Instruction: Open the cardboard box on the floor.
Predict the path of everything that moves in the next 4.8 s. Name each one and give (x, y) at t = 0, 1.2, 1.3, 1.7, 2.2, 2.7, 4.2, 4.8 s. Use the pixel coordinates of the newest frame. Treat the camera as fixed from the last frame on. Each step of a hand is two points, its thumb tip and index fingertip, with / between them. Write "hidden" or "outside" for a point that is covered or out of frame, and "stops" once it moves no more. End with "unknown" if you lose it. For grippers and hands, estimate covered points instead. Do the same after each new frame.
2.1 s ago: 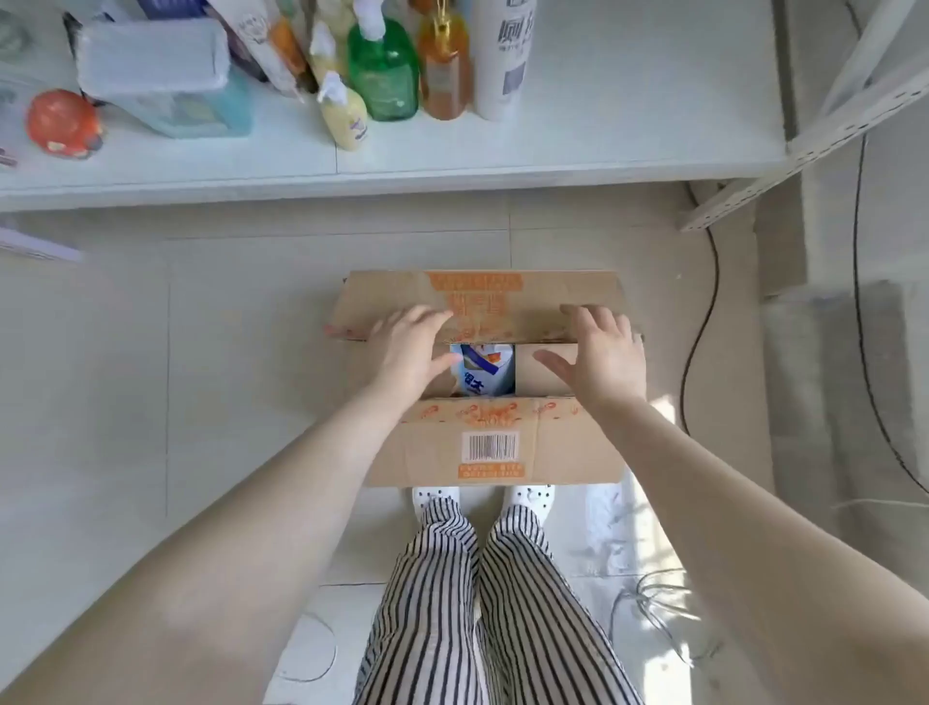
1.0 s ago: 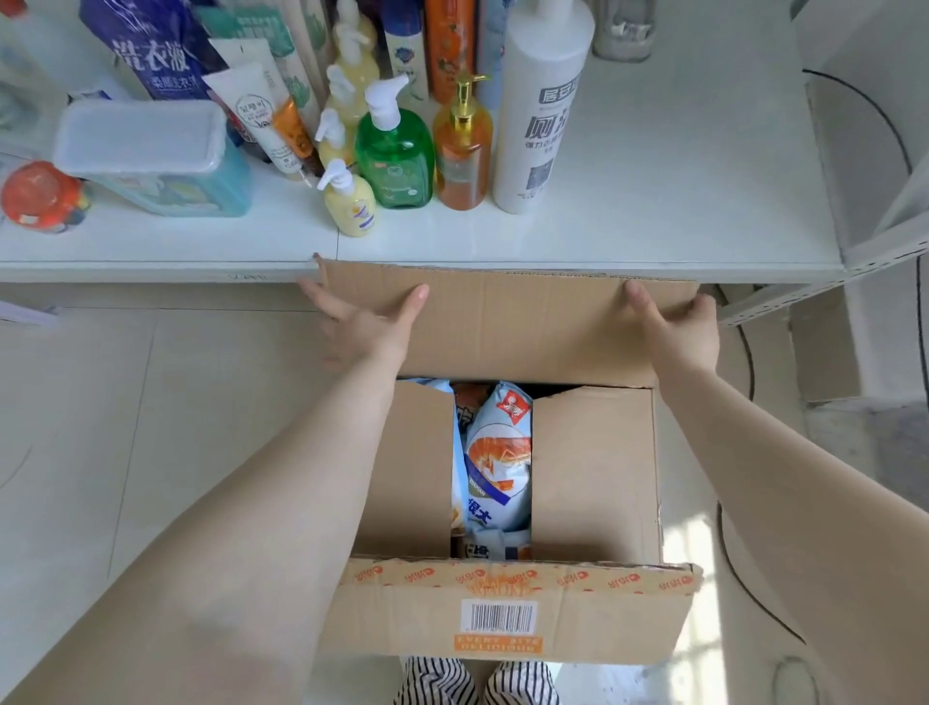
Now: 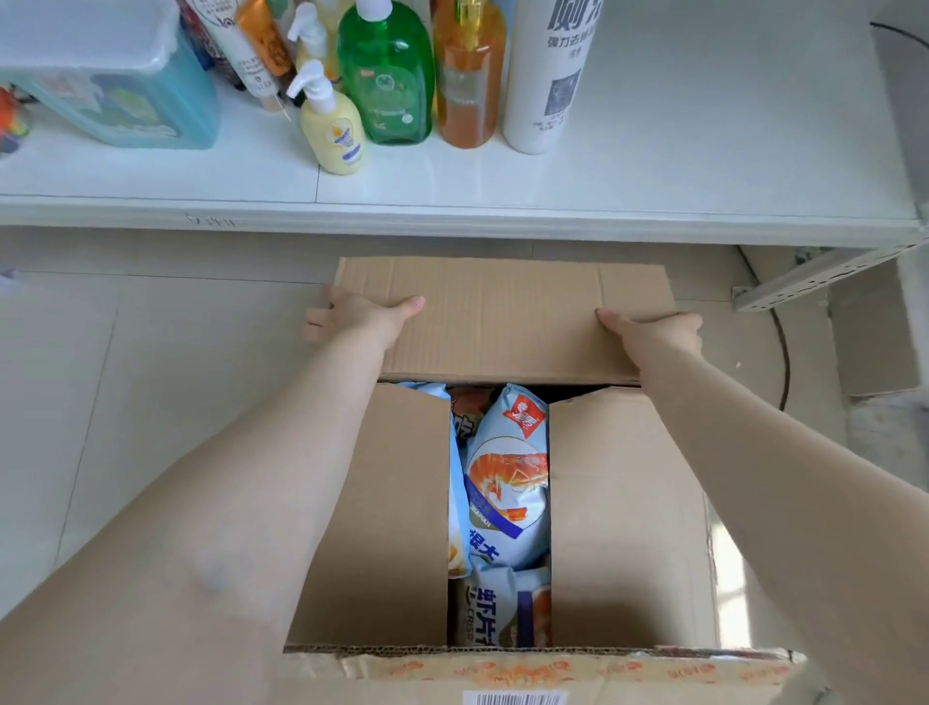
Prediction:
cardboard box: (501, 501) (503, 449) (502, 428) (500, 420) (498, 458) (499, 457) (517, 467) (482, 444)
left hand: (423, 293)/(325, 291) (425, 312)/(328, 266) (424, 295)/(326, 252) (478, 380)/(353, 329) (465, 595)/(318, 544) (377, 603)/(306, 545) (756, 479)/(736, 377) (703, 457)/(723, 388)
right hand: (598, 302)/(667, 325) (596, 320)/(675, 314) (594, 302)/(671, 301) (539, 390)/(661, 354) (524, 584)/(661, 563) (569, 595)/(675, 570) (812, 549)/(924, 562) (718, 531)/(711, 506)

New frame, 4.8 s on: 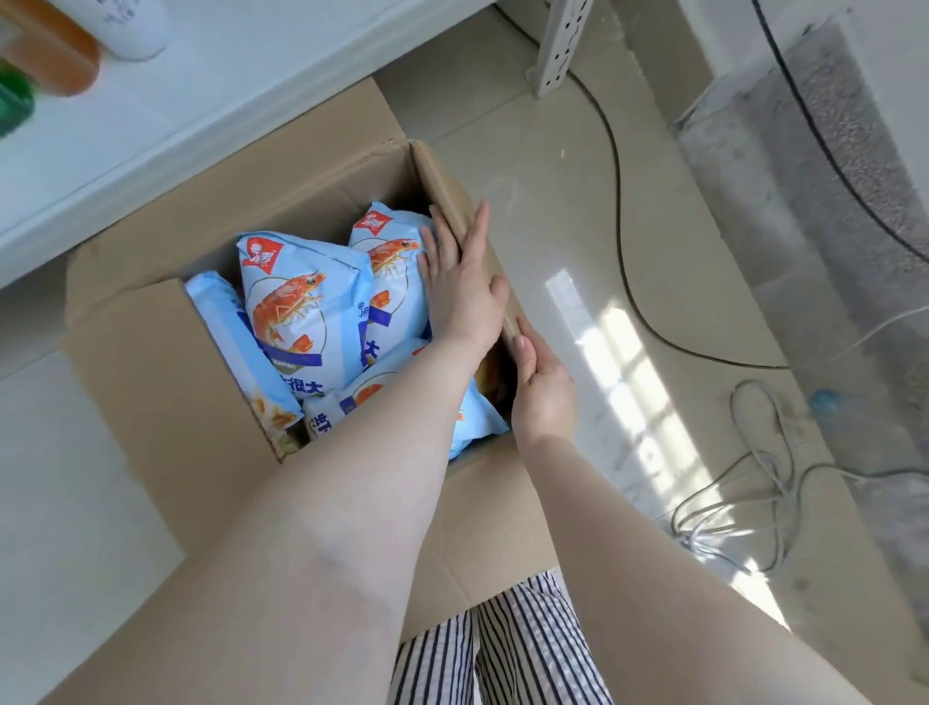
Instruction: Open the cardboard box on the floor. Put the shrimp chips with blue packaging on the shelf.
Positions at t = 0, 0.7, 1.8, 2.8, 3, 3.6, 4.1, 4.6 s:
cardboard box: (334, 371) (376, 355) (336, 355) (367, 347) (378, 390) stops
blue shrimp chip bag: (244, 349) (244, 349) (244, 349) (244, 349) (206, 376) (217, 366) (130, 374) outside
blue shrimp chip bag: (300, 313) (300, 313) (300, 313) (300, 313) (292, 306) (310, 297) (289, 266) outside
left hand: (494, 278)/(478, 203) (287, 411)/(151, 411) outside (146, 516)/(107, 506) (159, 452)/(118, 443) (193, 380)/(167, 395) (117, 471)/(77, 427) unknown
right hand: (524, 336)/(524, 315) (257, 389)/(264, 400) (48, 493)/(82, 394) (112, 438)/(133, 371) (232, 387)/(285, 339) (248, 338)/(324, 327) (234, 319)/(261, 290) unknown

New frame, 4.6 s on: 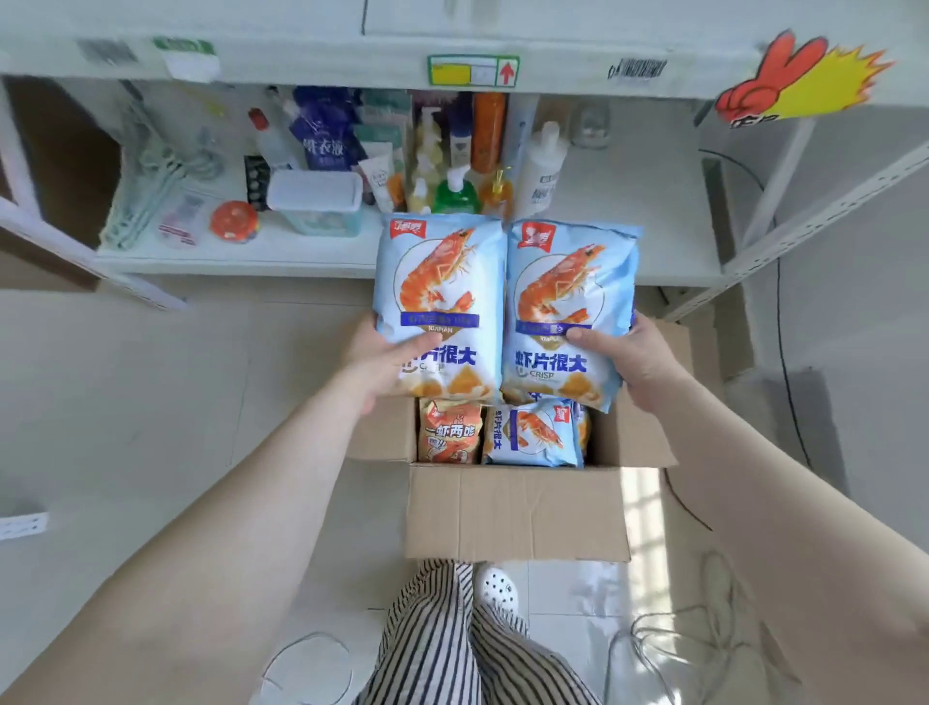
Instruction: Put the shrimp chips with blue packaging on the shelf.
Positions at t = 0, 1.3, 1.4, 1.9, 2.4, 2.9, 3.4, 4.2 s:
blue shrimp chip bag: (440, 305) outside outside outside outside outside outside outside
blue shrimp chip bag: (569, 313) (41, 168) (27, 132) outside outside outside outside outside
left hand: (440, 342)/(424, 318) outside outside outside outside outside outside outside
right hand: (561, 339)/(573, 316) outside outside outside outside outside outside outside

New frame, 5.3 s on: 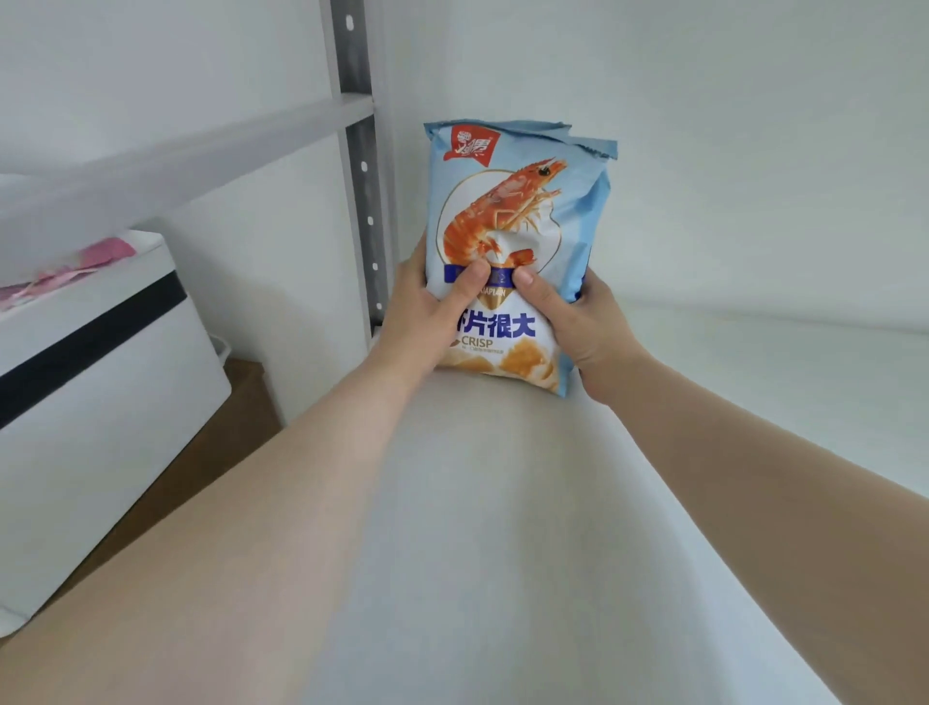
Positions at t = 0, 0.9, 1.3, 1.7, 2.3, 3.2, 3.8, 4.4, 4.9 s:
blue shrimp chip bag: (501, 128) (480, 110) (483, 113) (482, 109) (486, 110) (509, 194) stops
blue shrimp chip bag: (514, 262) (495, 233) (498, 234) (496, 227) (497, 226) (593, 307) stops
left hand: (489, 259)/(466, 238) (493, 293)/(460, 232) (494, 299)/(460, 235) (492, 275)/(431, 221) (481, 177)/(455, 207) unknown
right hand: (513, 278)/(522, 266) (537, 102)/(587, 158) (507, 204)/(531, 195) (517, 232)/(556, 210) (492, 304)/(527, 272) unknown

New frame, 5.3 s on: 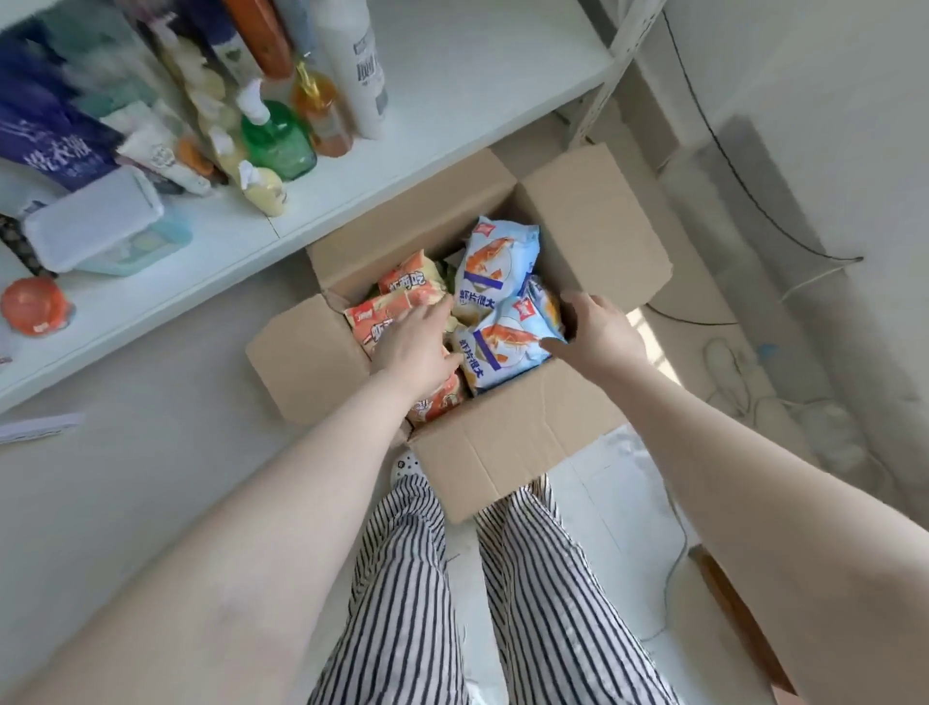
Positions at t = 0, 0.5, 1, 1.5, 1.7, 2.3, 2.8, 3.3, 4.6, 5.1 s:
blue shrimp chip bag: (505, 342) (511, 340) (516, 323) (440, 290) (438, 290) (419, 256) outside hidden hidden hidden
blue shrimp chip bag: (495, 266) (495, 266) (495, 266) (503, 267) (503, 264) (553, 271) (358, 173) outside hidden outside
left hand: (461, 350)/(448, 287) (500, 340)/(482, 310) (513, 335)/(493, 316) (440, 291)/(415, 294) (439, 289)/(413, 296) (415, 262)/(392, 264) outside unknown
right hand: (541, 340)/(564, 295) (517, 321)/(536, 302) (533, 307)/(532, 298) (490, 266)/(517, 279) (490, 266)/(514, 275) (553, 277)/(560, 272) (361, 234)/(378, 199) unknown

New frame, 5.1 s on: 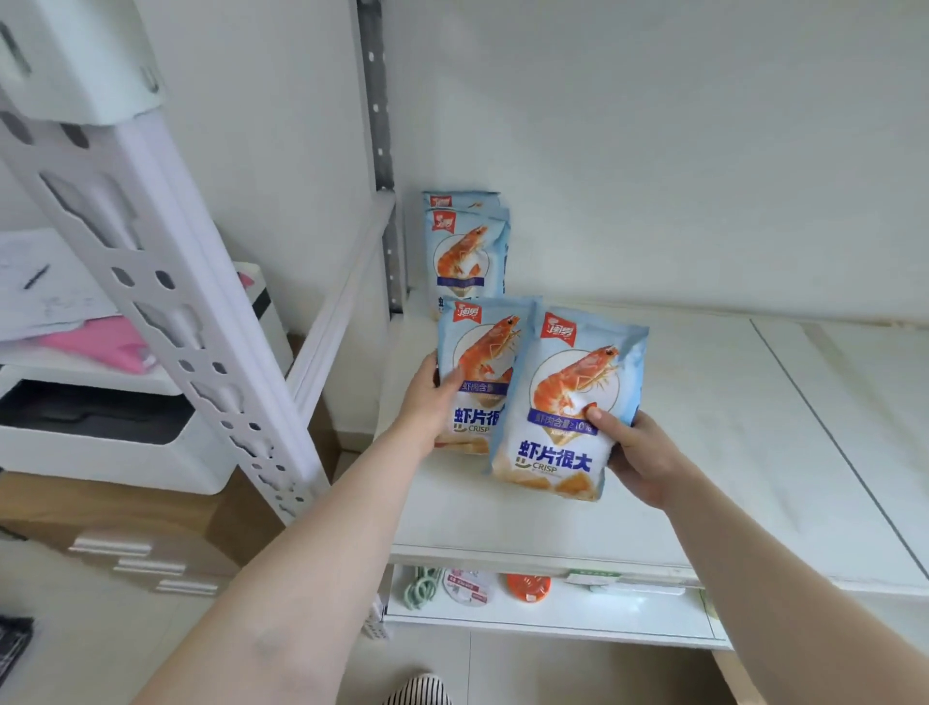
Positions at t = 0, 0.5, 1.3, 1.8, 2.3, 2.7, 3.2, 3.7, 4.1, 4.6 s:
blue shrimp chip bag: (479, 371) (510, 293) (513, 326) (472, 268) (464, 258) (462, 251) stops
blue shrimp chip bag: (569, 401) (511, 387) (507, 398) (473, 338) (461, 327) stops
left hand: (463, 365)/(463, 356) (511, 394)/(483, 347) (510, 456)/(474, 386) (470, 367)/(448, 335) (466, 353)/(442, 324) (459, 327)/(416, 294) (446, 278)/(422, 255) (440, 318)/(425, 299) (446, 318)/(436, 302) (432, 355)/(406, 337)
right hand: (579, 410)/(573, 404) (528, 400)/(533, 358) (505, 436)/(508, 401) (480, 370)/(479, 350) (459, 357)/(461, 332) (463, 338)/(482, 299) (473, 281)/(480, 274) (473, 312)/(505, 287) (472, 327)/(486, 306) (500, 352)/(529, 331)

